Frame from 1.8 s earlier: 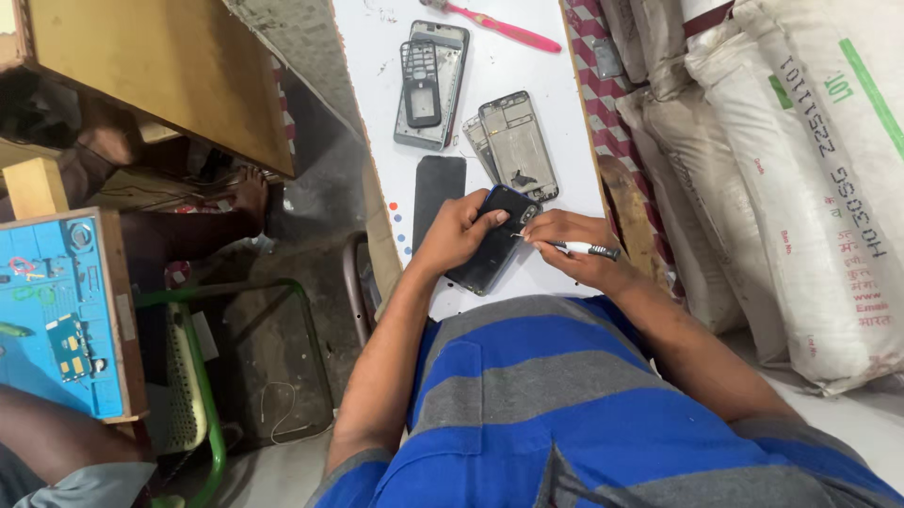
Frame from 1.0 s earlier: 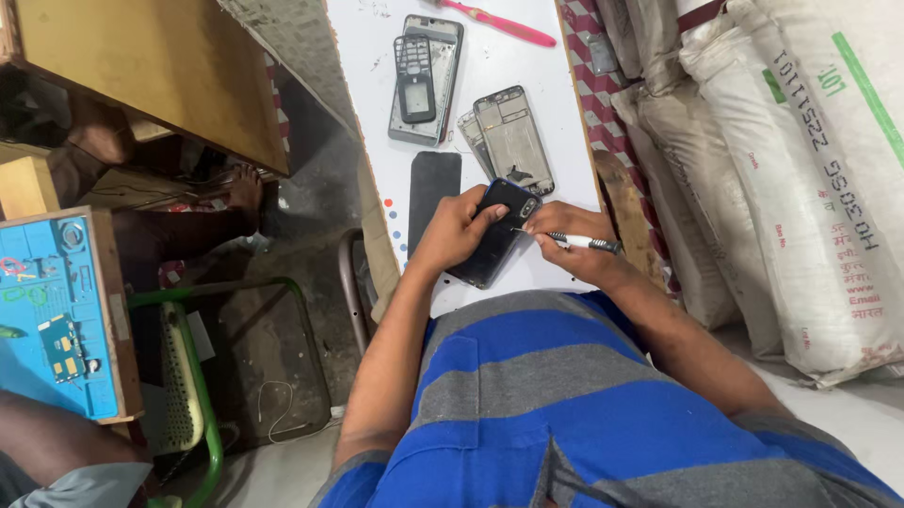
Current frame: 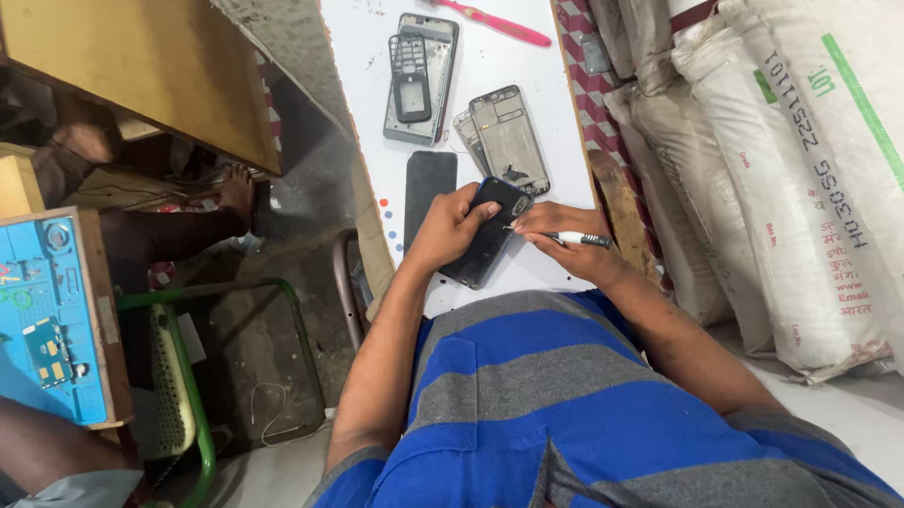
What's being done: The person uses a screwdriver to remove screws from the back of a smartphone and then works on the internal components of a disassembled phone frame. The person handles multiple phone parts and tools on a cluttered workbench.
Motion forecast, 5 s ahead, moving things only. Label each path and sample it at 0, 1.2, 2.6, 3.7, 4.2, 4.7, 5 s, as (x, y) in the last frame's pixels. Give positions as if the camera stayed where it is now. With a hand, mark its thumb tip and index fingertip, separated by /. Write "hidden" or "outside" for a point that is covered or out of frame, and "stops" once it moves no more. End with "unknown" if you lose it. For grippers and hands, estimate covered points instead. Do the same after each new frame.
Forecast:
black smartphone with blue edge: (484, 234) (486, 234) (486, 231) (494, 213) stops
white and black precision screwdriver: (565, 236) (568, 231) (577, 237) (531, 230) (534, 235) (527, 239) (537, 243)
left hand: (494, 205)/(486, 206) (497, 206)/(486, 208) (496, 201)/(492, 202) (495, 214)/(475, 214) stops
right hand: (527, 237)/(524, 231) (528, 234)/(524, 226) (544, 243)/(530, 221) (502, 204)/(510, 206) (499, 209)/(511, 209) (495, 213)/(508, 215) (502, 211)/(514, 216)

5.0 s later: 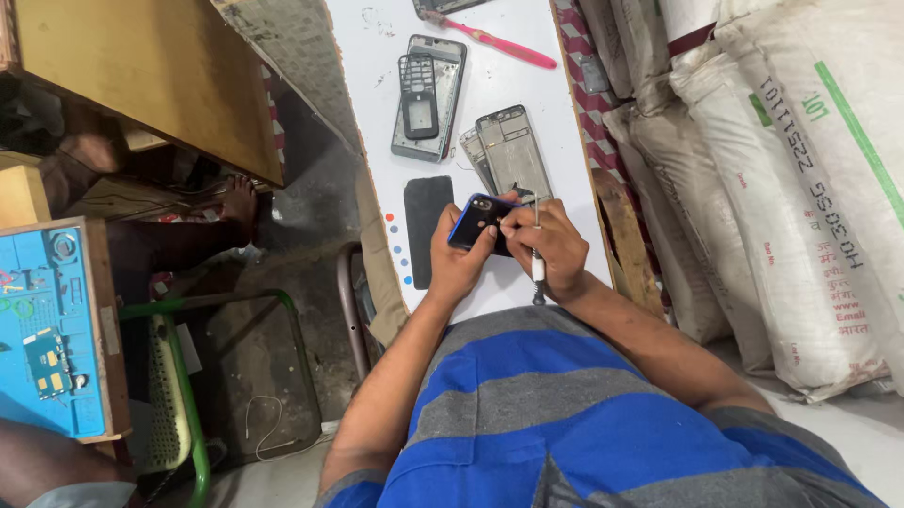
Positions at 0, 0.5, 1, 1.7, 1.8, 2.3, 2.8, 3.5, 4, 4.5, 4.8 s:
black smartphone with blue edge: (494, 227) (492, 224) (494, 252) (494, 250) (494, 248) (497, 243) (502, 244) (505, 240) stops
white and black precision screwdriver: (537, 258) (539, 260) (531, 281) (524, 293) (525, 292) (523, 286) (525, 286) (528, 284) (527, 288) (519, 289) (515, 287)
left hand: (493, 224)/(474, 229) (497, 228)/(482, 209) (482, 275)/(503, 212) (467, 253)/(499, 214) (464, 254)/(499, 210) (454, 254)/(495, 201) (476, 250)/(503, 211) (462, 245)/(493, 202) (461, 246)/(500, 203) stops
right hand: (503, 227)/(515, 231) (505, 231)/(505, 225) (504, 251)/(501, 255) (496, 266)/(495, 270) (498, 264)/(498, 271) (485, 269)/(495, 261) (496, 261)/(497, 265) (489, 267)/(500, 259) (501, 262)/(494, 261) (490, 263)/(488, 263) (490, 265)/(486, 262)

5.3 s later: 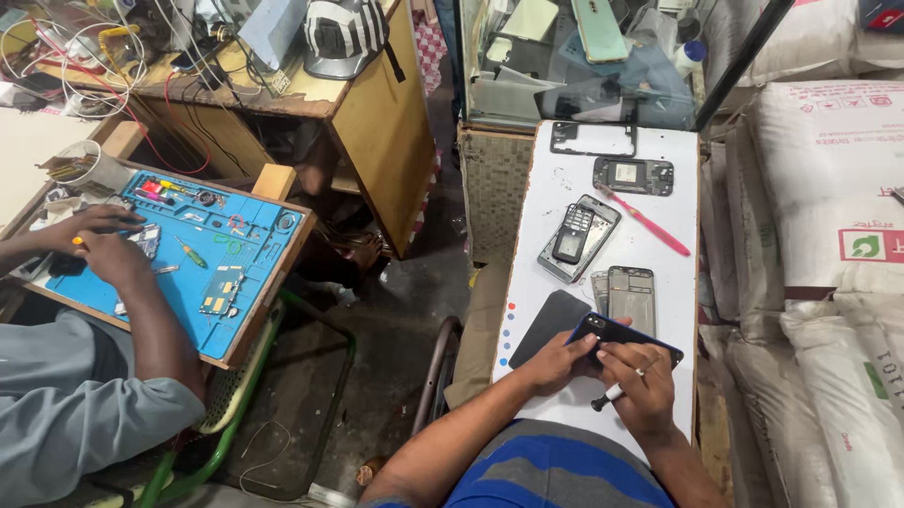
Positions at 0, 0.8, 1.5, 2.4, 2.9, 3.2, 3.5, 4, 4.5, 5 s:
black smartphone with blue edge: (623, 346) (622, 346) (622, 349) (621, 349) (620, 349) (626, 345) (624, 343) (609, 336) (616, 325) (619, 325)
white and black precision screwdriver: (621, 385) (629, 378) (625, 382) (624, 377) (620, 380) (630, 380) (626, 377) (636, 384) (629, 358) (626, 365)
left hand: (591, 333)/(621, 326) (592, 335)/(623, 324) (594, 336)/(622, 328) (595, 337)/(620, 328) (594, 336)/(618, 324) (597, 334)/(624, 322) (595, 336)/(620, 328) (576, 321)/(590, 330) (569, 307)/(603, 304) (576, 311)/(600, 300)
right hand: (604, 362)/(604, 352) (612, 354)/(613, 345) (606, 360)/(609, 358) (609, 356)/(614, 349) (602, 359)/(608, 352) (606, 357)/(618, 349) (608, 354)/(613, 352) (612, 354)/(626, 355) (603, 334)/(619, 328) (600, 338)/(615, 342)

